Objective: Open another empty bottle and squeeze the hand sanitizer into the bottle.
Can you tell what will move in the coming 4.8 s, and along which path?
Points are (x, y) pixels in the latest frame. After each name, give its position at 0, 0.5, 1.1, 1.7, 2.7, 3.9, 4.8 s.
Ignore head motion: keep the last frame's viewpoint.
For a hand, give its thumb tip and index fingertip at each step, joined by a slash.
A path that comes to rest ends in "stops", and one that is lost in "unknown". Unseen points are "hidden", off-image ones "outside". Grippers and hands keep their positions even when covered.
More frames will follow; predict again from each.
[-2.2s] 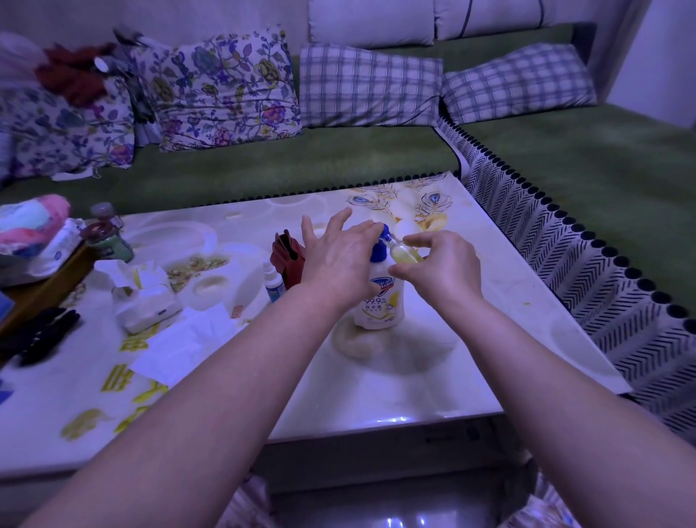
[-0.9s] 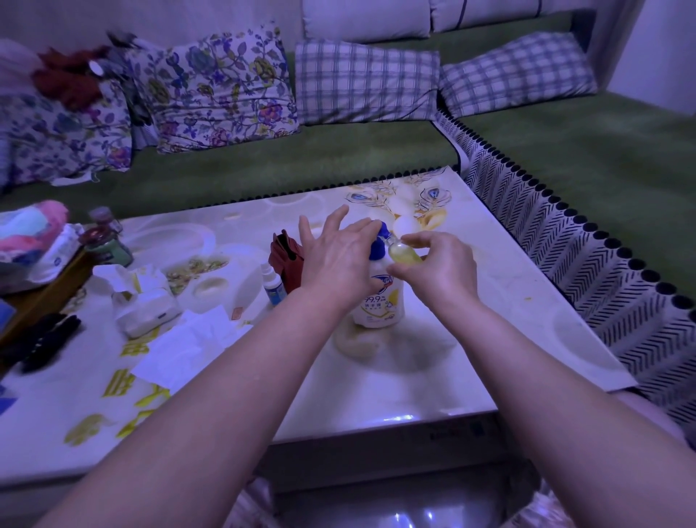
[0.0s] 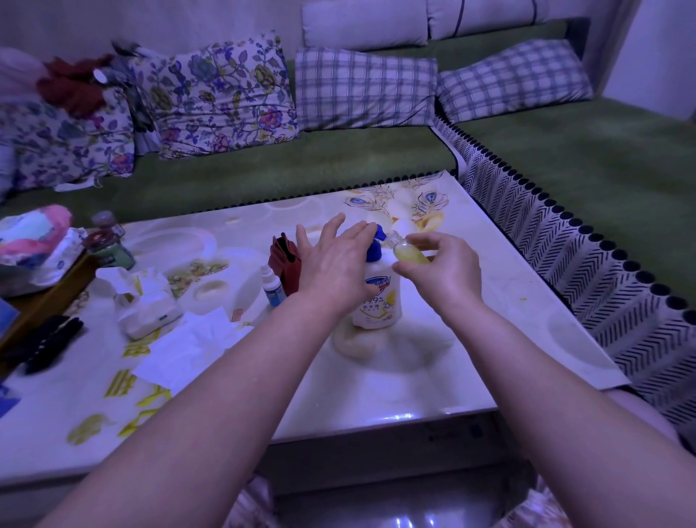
small clear bottle with yellow liquid: (408, 253) (403, 246) (373, 274) (328, 315) (344, 333) (367, 301) (371, 298)
white spray cap of the clear bottle: hidden hidden hidden (272, 356) (287, 336) (300, 289) (331, 279)
left hand: (381, 281)/(375, 222) (381, 290)/(372, 207) (309, 284)/(306, 228) (231, 324)/(244, 292) (280, 338)/(278, 324) (305, 279)/(306, 286) (345, 269)/(341, 282)
right hand: (395, 260)/(405, 236) (382, 251)/(395, 234) (364, 293)/(367, 268) (322, 326)/(326, 288) (340, 349)/(342, 316) (363, 310)/(368, 271) (365, 309)/(364, 264)

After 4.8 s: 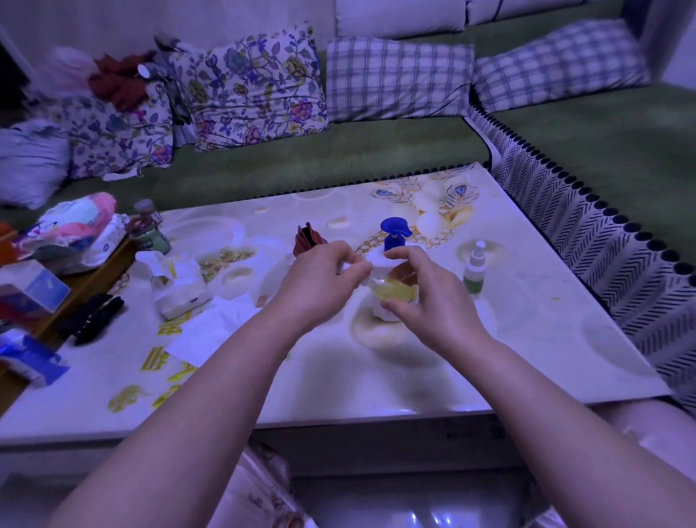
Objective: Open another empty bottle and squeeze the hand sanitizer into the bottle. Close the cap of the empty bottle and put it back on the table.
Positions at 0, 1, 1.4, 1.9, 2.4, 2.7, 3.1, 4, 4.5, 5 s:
small clear bottle with yellow liquid: (391, 288) (395, 287) (398, 287) (397, 286) (395, 286) (396, 290) (427, 293) (500, 305) stops
white spray cap of the clear bottle: (351, 268) (366, 274) (363, 267) (370, 269) (371, 270) (376, 273) (419, 265) (506, 287) stops
left hand: (367, 258)/(362, 271) (370, 257)/(358, 264) (377, 274)/(365, 254) (375, 262)/(366, 266) (371, 257)/(367, 262) (374, 268)/(376, 261) (436, 277)/(425, 241) (410, 295)/(419, 294) (392, 307)/(398, 308) (310, 302)/(315, 295)
right hand: (385, 300)/(386, 254) (388, 298)/(393, 252) (388, 299)/(395, 253) (389, 297)/(396, 253) (387, 295)/(393, 252) (390, 301)/(395, 258) (415, 302)/(422, 281) (501, 289)/(520, 284) (486, 326)/(493, 311) (379, 305)/(381, 321)

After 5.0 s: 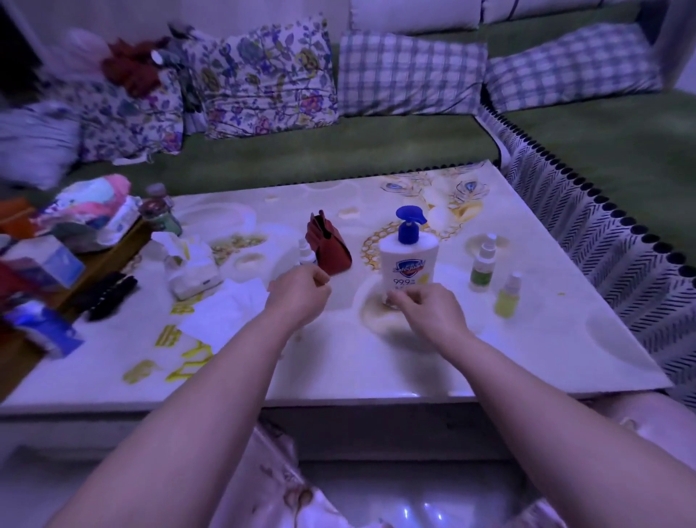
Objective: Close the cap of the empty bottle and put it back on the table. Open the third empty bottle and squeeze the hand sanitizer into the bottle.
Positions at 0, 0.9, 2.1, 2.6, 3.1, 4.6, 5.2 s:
small white bottle with blue label: (308, 260) (311, 268) (384, 299) (388, 298) (393, 296) (344, 307) (378, 311)
white spray cap of the blue-label bottle: (303, 246) (303, 249) (363, 279) (366, 286) (363, 285) hidden (299, 320)
left hand: (324, 285)/(329, 279) (296, 247)/(307, 243) (367, 279)/(367, 274) (363, 278)/(353, 284) (369, 286)/(360, 276) (255, 325)/(246, 334) (291, 323)/(283, 328)
right hand: (391, 290)/(392, 306) (351, 294)/(349, 268) (383, 312)/(380, 288) (390, 310)/(387, 285) (392, 308)/(388, 280) (343, 320)/(344, 301) (374, 325)/(376, 306)

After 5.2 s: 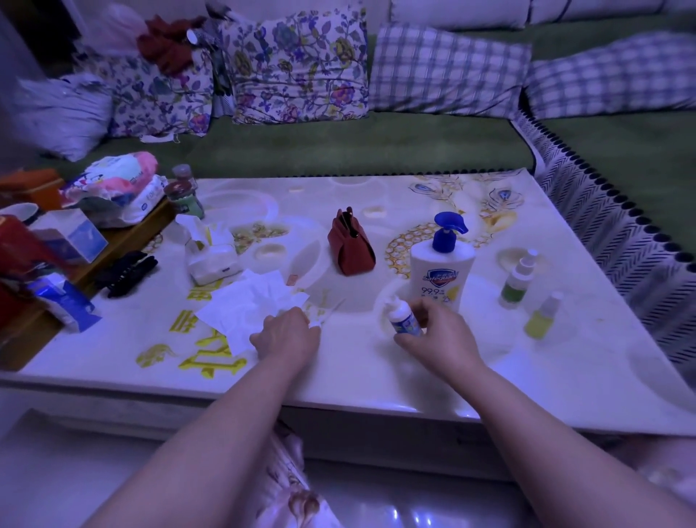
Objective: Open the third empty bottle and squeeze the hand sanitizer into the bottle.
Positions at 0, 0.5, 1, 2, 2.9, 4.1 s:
small white bottle with blue label: (405, 320) (444, 294) (477, 266) (467, 259) stops
left hand: (310, 322)/(302, 326) (367, 271)/(367, 265) (425, 226)/(460, 199) (429, 234)/(463, 201) (426, 246)/(460, 200) (460, 270)/(461, 207)
right hand: (399, 335)/(402, 314) (438, 313)/(446, 295) (461, 282)/(478, 266) (450, 276)/(466, 260) stops

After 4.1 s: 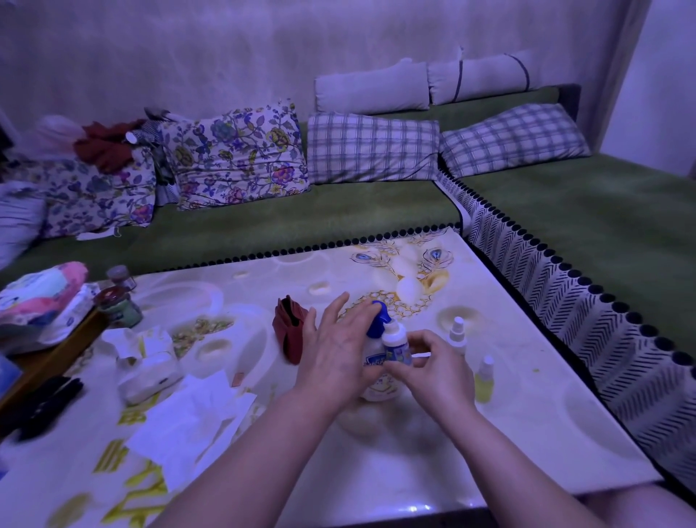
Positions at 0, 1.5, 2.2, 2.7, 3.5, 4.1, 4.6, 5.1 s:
left hand: (390, 358)/(380, 297) (383, 369)/(379, 296) (383, 370)/(378, 295) (382, 368)/(381, 303) (384, 368)/(378, 296) (384, 373)/(377, 302) (388, 366)/(381, 297) (386, 372)/(379, 297)

